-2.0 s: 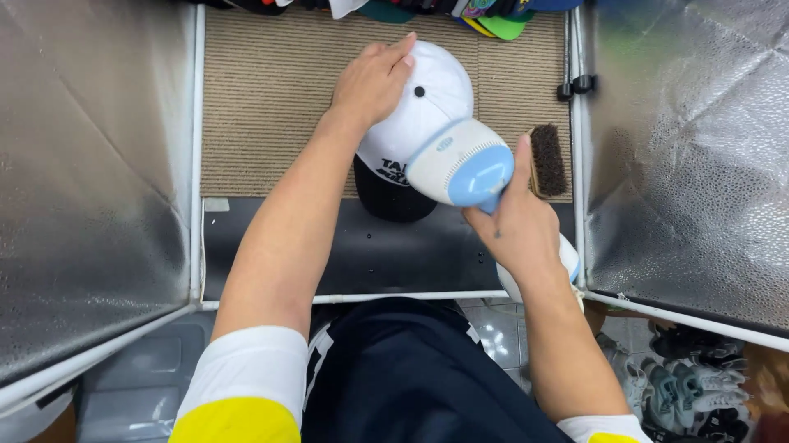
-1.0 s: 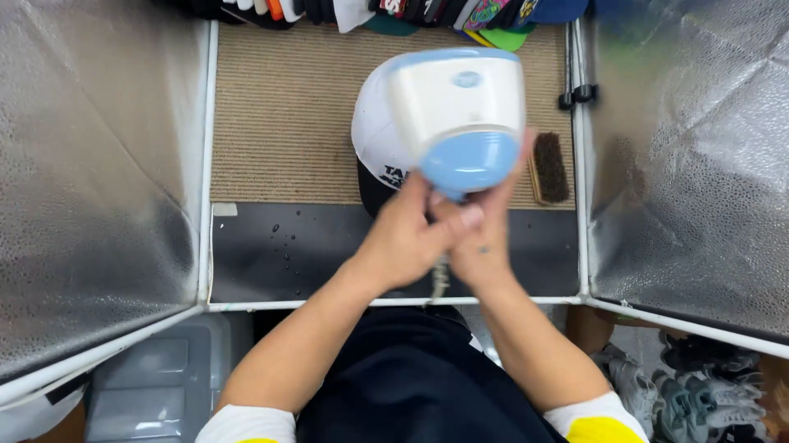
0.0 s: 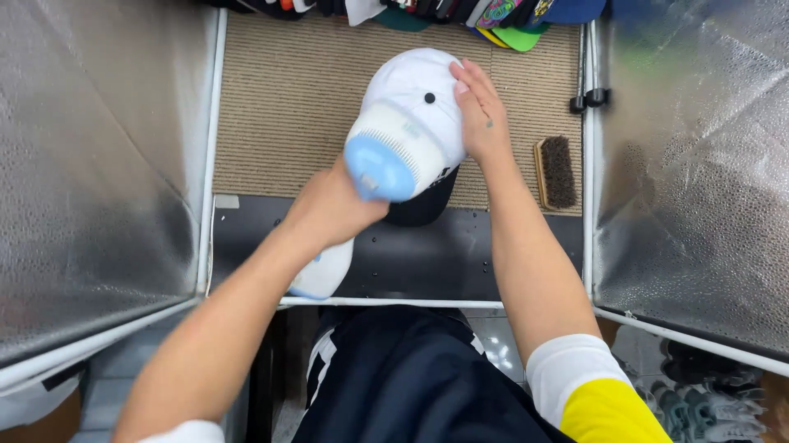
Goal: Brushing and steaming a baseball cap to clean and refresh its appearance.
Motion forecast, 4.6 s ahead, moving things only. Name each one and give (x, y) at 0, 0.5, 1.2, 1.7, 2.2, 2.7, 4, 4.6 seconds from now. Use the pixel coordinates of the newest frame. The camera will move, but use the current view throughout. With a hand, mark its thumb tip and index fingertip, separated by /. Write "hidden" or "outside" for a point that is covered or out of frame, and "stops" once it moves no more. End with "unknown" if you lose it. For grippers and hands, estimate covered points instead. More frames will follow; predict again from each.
white and blue handheld garment steamer: (388, 160) (375, 195) (365, 45) (393, 17) (431, 15) (421, 12) (378, 32) (298, 78)
left hand: (380, 199)/(374, 169) (373, 229)/(351, 195) (352, 100)/(326, 27) (363, 59)/(350, 25) (403, 56)/(400, 28) (419, 56)/(416, 33) (347, 77)/(329, 39) (292, 128)/(280, 102)
right hand: (461, 87)/(453, 69) (461, 86)/(453, 69) (446, 95)/(454, 62) (441, 99)/(472, 64) (442, 116)/(474, 68) (441, 113)/(474, 66) (444, 118)/(471, 77) (443, 113)/(469, 78)

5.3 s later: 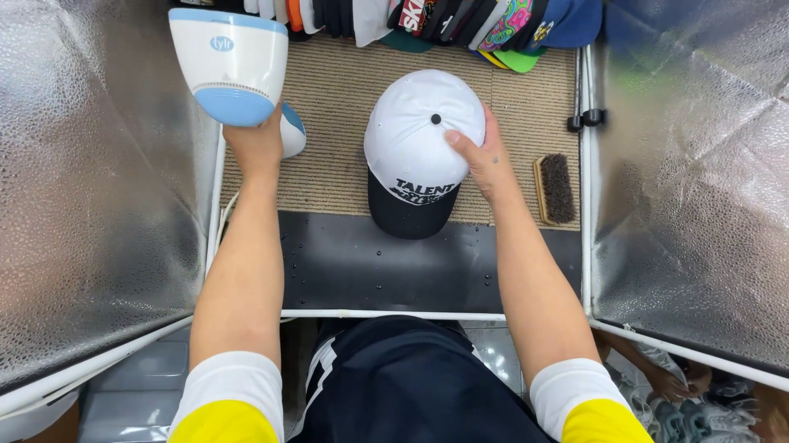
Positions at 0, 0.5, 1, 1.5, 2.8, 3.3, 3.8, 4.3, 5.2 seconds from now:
wooden brush with dark bristles: (555, 188) (554, 182) (546, 171) (483, 86) (451, 106) (494, 125) (452, 110) (494, 129) (496, 84)
left hand: (280, 97)/(235, 85) (287, 140)/(247, 127) (461, 168)/(452, 139) (462, 167)/(442, 147) (461, 175)/(443, 150) (461, 173)/(442, 148) (459, 174)/(442, 151) (461, 173)/(441, 148) (461, 139)/(436, 114)
right hand: (440, 127)/(478, 101) (557, 179)/(581, 173) (530, 170)/(546, 159) (475, 126)/(484, 89) (457, 132)/(463, 108) (493, 135)/(505, 113) (449, 136)/(454, 111) (490, 128)/(488, 121) (477, 108)/(506, 86)

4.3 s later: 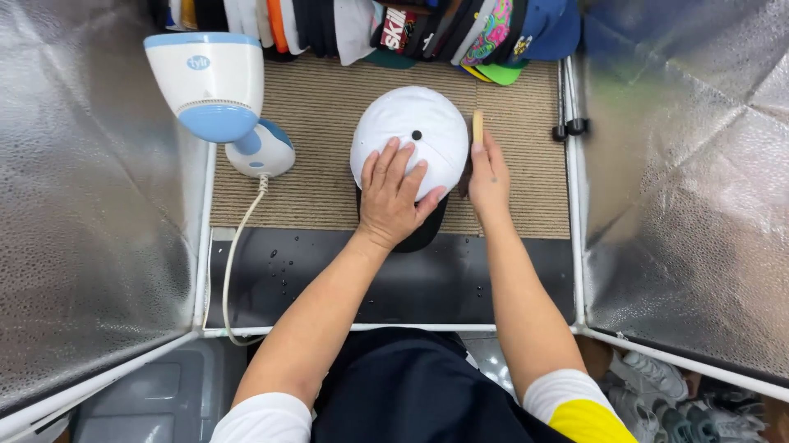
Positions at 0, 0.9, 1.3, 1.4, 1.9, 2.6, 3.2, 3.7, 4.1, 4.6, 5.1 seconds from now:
wooden brush with dark bristles: (475, 145) (472, 102) (395, 104) (440, 117) (425, 72) (385, 64) (378, 94) (350, 143) (429, 137) (393, 135) (340, 152)
left hand: (444, 190)/(423, 166) (440, 158)/(416, 133) (405, 134)/(397, 89) (416, 146)/(432, 109) (425, 89)/(413, 85) (385, 83)/(382, 78) (386, 127)/(383, 106) (350, 162)/(330, 141) (422, 161)/(425, 133) (398, 167)/(389, 140) (368, 171)/(320, 147)
right hand: (472, 143)/(470, 136) (457, 125)/(484, 103) (386, 195)/(401, 156) (396, 194)/(408, 168) (400, 194)/(404, 176) (401, 192)/(403, 172) (418, 178)/(415, 168) (422, 169)/(422, 167) (427, 174)/(428, 173) (429, 177)/(430, 174) (413, 181)/(417, 164)

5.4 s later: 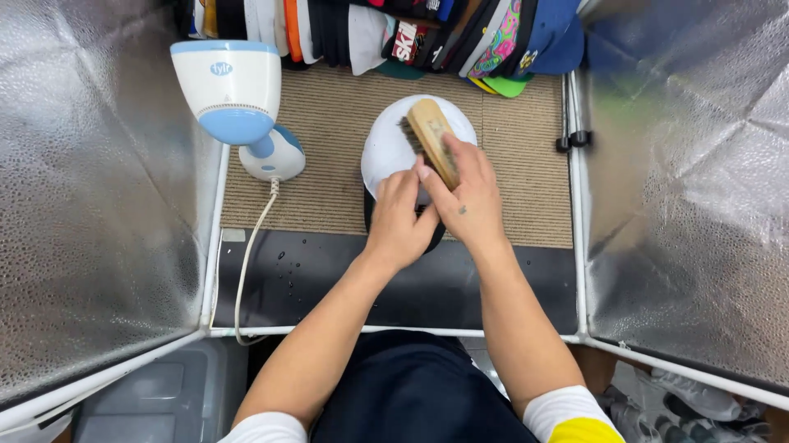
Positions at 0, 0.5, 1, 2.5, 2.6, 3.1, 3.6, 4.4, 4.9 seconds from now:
wooden brush with dark bristles: (430, 140) (460, 102) (484, 152) (426, 256) (422, 275) (365, 275) (425, 255) (424, 193) (434, 141)
left hand: (436, 199)/(415, 159) (427, 206)/(406, 169) (428, 207)/(408, 173) (417, 140)/(427, 126) (418, 141)/(428, 125) (418, 141)/(429, 125) (419, 141)/(429, 125) (406, 167)/(400, 135) (403, 178)/(394, 146)
right hand: (426, 169)/(446, 137) (451, 110)/(448, 100) (480, 155)/(486, 143) (434, 285)/(437, 254) (430, 289)/(433, 259) (375, 283)/(365, 254) (442, 266)/(452, 235) (427, 215)/(446, 179) (436, 168)/(444, 134)

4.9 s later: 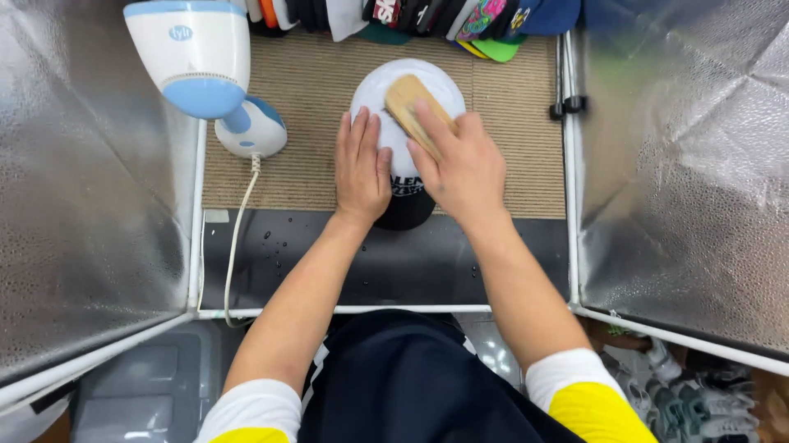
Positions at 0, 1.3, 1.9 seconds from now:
wooden brush with dark bristles: (418, 113) (478, 143) (536, 162)
left hand: (389, 155)/(378, 120) (386, 160)/(372, 127) (364, 124)/(338, 125)
right hand: (423, 143)/(430, 106) (484, 134)/(487, 138) (478, 131)/(475, 132)

